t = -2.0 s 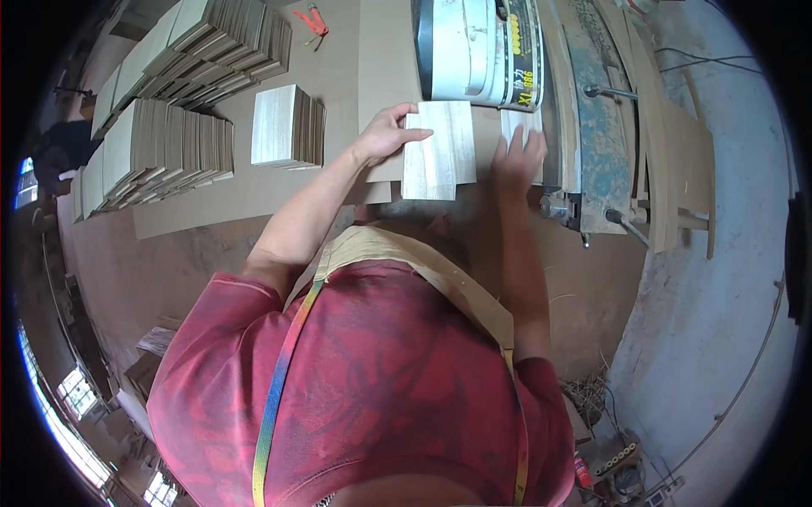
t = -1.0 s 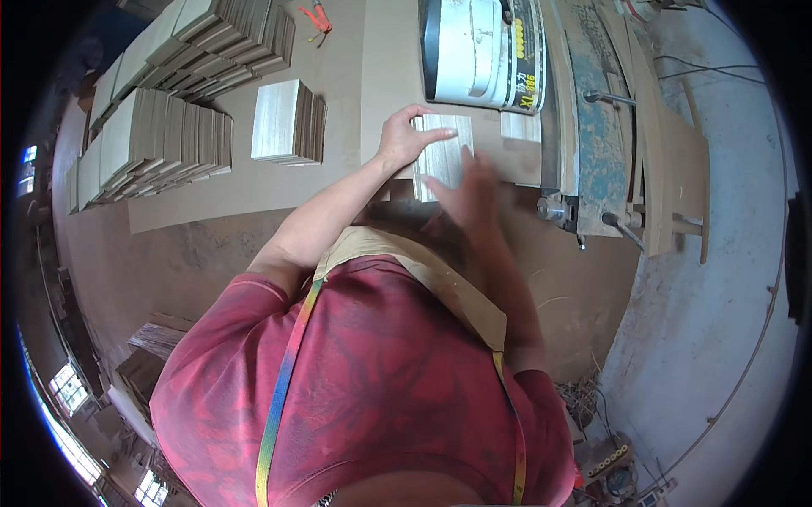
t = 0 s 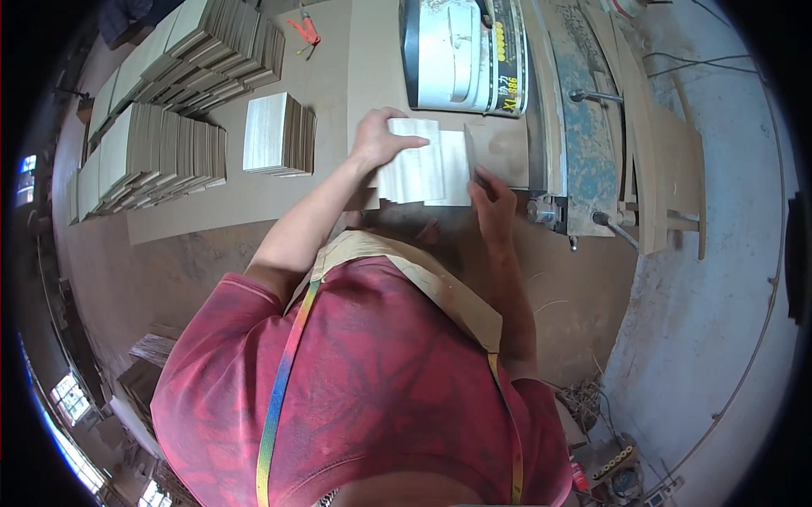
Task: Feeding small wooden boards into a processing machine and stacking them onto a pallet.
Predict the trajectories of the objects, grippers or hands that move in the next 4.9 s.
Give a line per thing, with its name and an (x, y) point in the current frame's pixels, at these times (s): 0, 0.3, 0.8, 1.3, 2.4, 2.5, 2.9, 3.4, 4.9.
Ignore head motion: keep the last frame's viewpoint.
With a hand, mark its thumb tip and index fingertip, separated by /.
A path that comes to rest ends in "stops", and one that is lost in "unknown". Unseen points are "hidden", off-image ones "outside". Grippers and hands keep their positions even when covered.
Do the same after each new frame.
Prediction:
bunch of small wooden boards: (411, 162) (416, 164) (423, 168) (385, 175) (419, 169) (414, 168) (426, 171) (450, 161) (436, 153)
small wooden board: hidden hidden hidden hidden (478, 171) (499, 174) (511, 144) hidden hidden
left hand: (420, 146)/(403, 122) (414, 159)/(396, 131) (413, 156)/(417, 130) (371, 155)/(379, 129) (409, 154)/(408, 137) (402, 147)/(401, 129) (417, 153)/(414, 130) (439, 147)/(438, 124) (420, 137)/(420, 116)
right hand: (470, 190)/(480, 175) (490, 191)/(513, 172) (464, 178)/(482, 157) (428, 214)/(453, 187) (462, 212)/(486, 194) (476, 197)/(499, 184) (442, 177)/(466, 159) (505, 199)/(526, 188) (497, 196)/(515, 185)

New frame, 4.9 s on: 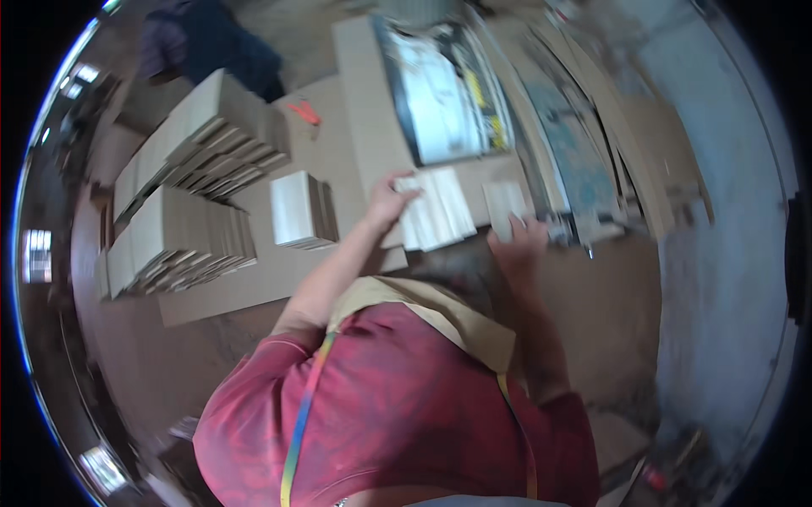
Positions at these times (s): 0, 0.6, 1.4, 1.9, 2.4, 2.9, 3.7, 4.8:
bunch of small wooden boards: (435, 208) (446, 221) (427, 220) (435, 223) (450, 222) (455, 213) (445, 222) (451, 217)
left hand: (418, 196)/(414, 177) (432, 207)/(424, 191) (409, 211)/(413, 186) (420, 207)/(420, 191) (436, 205)/(434, 193) (442, 199)/(436, 186) (432, 210)/(429, 200) (433, 208)/(437, 198)
right hand: (499, 232)/(512, 216) (484, 205)/(496, 188) (497, 211)/(507, 192) (492, 183)/(505, 171) (498, 245)/(517, 224) (508, 181)/(520, 169) (477, 200)/(493, 181) (445, 244)/(459, 220)

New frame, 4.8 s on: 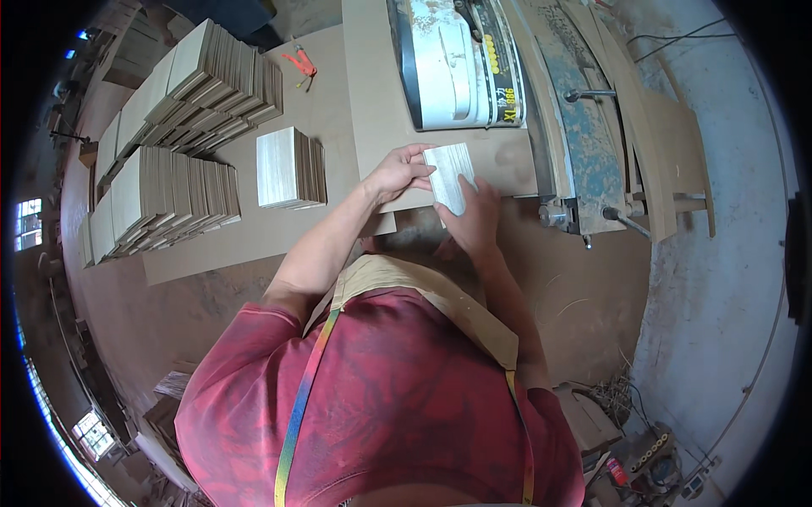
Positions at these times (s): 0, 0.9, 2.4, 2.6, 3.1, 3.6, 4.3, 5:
stack of small wooden boards: (280, 167) (280, 167) (337, 174) (338, 164) (345, 164) (436, 173) (460, 175) (432, 176)
left hand: (432, 167)/(436, 156) (416, 168)/(416, 167) (360, 167)/(362, 177) (361, 161)/(364, 179) (372, 165)/(364, 153) (434, 164)/(427, 136) (458, 164)/(456, 142) (420, 155)/(416, 138)
right hand: (442, 206)/(459, 181) (480, 152)/(495, 136) (368, 178)/(383, 180) (369, 172)/(380, 179) (409, 181)/(405, 162) (462, 189)/(475, 162) (522, 211)/(536, 194) (466, 177)/(482, 152)

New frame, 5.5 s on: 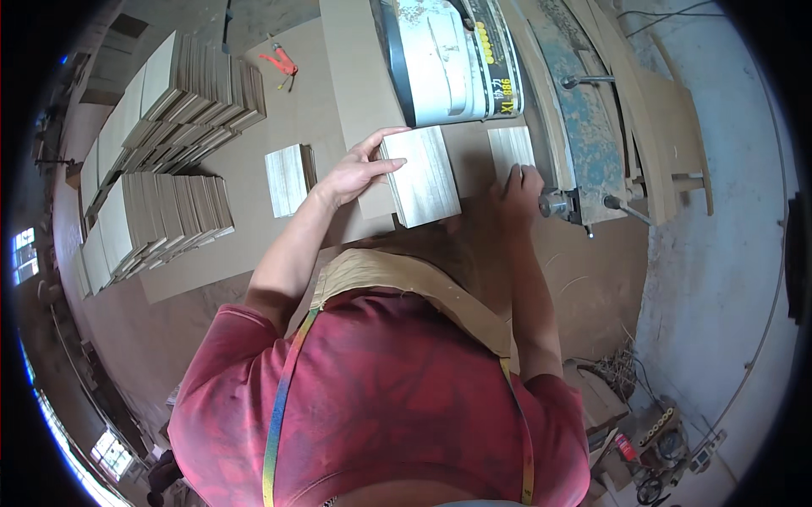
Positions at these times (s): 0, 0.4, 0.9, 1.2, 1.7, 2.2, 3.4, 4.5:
small wooden board: (511, 152) (510, 127) hidden hidden hidden hidden hidden hidden
small wooden board: hidden (442, 150) (506, 140) (506, 128) hidden hidden hidden hidden
small wooden board: hidden hidden hidden (444, 151) (508, 137) hidden hidden hidden
left hand: (407, 158)/(409, 137) (416, 149)/(410, 131) (409, 154)/(408, 144) (417, 150)/(409, 140) (414, 162)/(410, 144) (414, 140)/(411, 131) (406, 172)/(404, 137) (402, 180)/(400, 148)
right hand: (496, 183)/(517, 161) (440, 178)/(459, 151) (493, 167)/(507, 151) (438, 182)/(457, 151) (492, 157)/(506, 138) (429, 204)/(450, 170) (496, 200)/(518, 178) (493, 182)/(504, 163)

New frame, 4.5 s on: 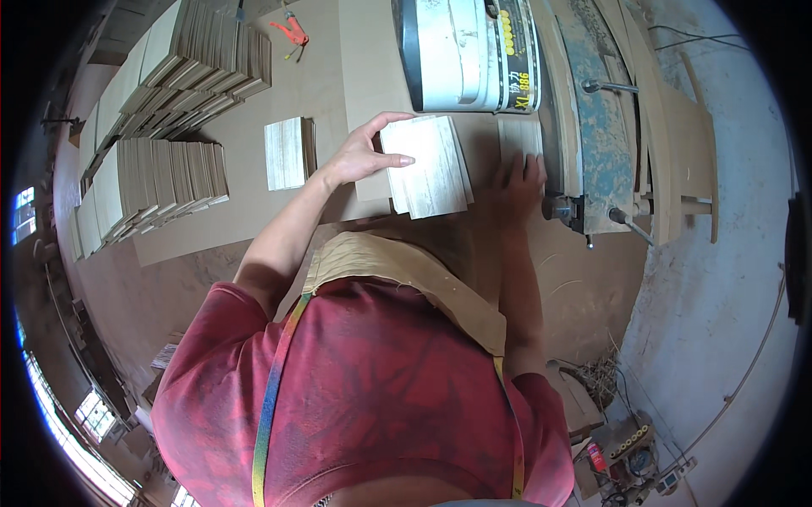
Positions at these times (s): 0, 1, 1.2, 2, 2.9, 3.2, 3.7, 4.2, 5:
small wooden board: hidden (520, 158) (521, 131) hidden hidden hidden hidden hidden hidden
small wooden board: hidden hidden hidden hidden hidden (449, 149) (507, 163) hidden hidden
left hand: (410, 157)/(412, 124) (411, 159)/(413, 125) (415, 159)/(415, 123) (415, 157)/(418, 126) (408, 160)/(414, 133) (428, 152)/(426, 124) (428, 153)/(425, 124) (415, 166)/(421, 130) (424, 154)/(419, 121)
right hand: (502, 170)/(516, 153) (502, 187)/(520, 170) (499, 146)/(514, 130) (505, 172)/(523, 156) (502, 150)/(518, 131) (447, 171)/(466, 147) (486, 195)/(504, 173) (466, 200)/(487, 173) (440, 190)/(468, 159)

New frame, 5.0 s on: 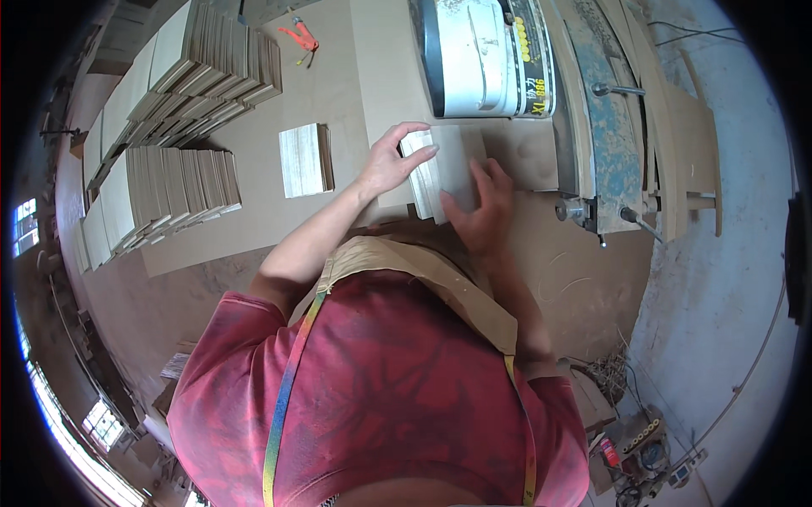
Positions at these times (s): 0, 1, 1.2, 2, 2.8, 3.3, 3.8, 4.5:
stack of small wooden boards: (428, 174) (427, 156) (423, 152) (423, 173) (422, 167) (422, 171) (420, 172) (427, 169)
small wooden board: hidden hidden hidden hidden (526, 153) (528, 122) hidden hidden
small wooden board: hidden hidden hidden hidden hidden (446, 154) (525, 134) hidden
left hand: (428, 161)/(421, 128) (410, 124)/(420, 128) (404, 126)/(419, 132) (408, 161)/(408, 136) (407, 148)/(402, 131) (417, 147)/(412, 130) (406, 157)/(407, 141) (413, 156)/(410, 135)
right hand: (445, 197)/(471, 164) (408, 189)/(442, 147) (400, 183)/(431, 137) (505, 168)/(518, 148) (507, 184)/(527, 164) (428, 195)/(456, 160) (500, 148)/(514, 130) (509, 178)/(526, 160)

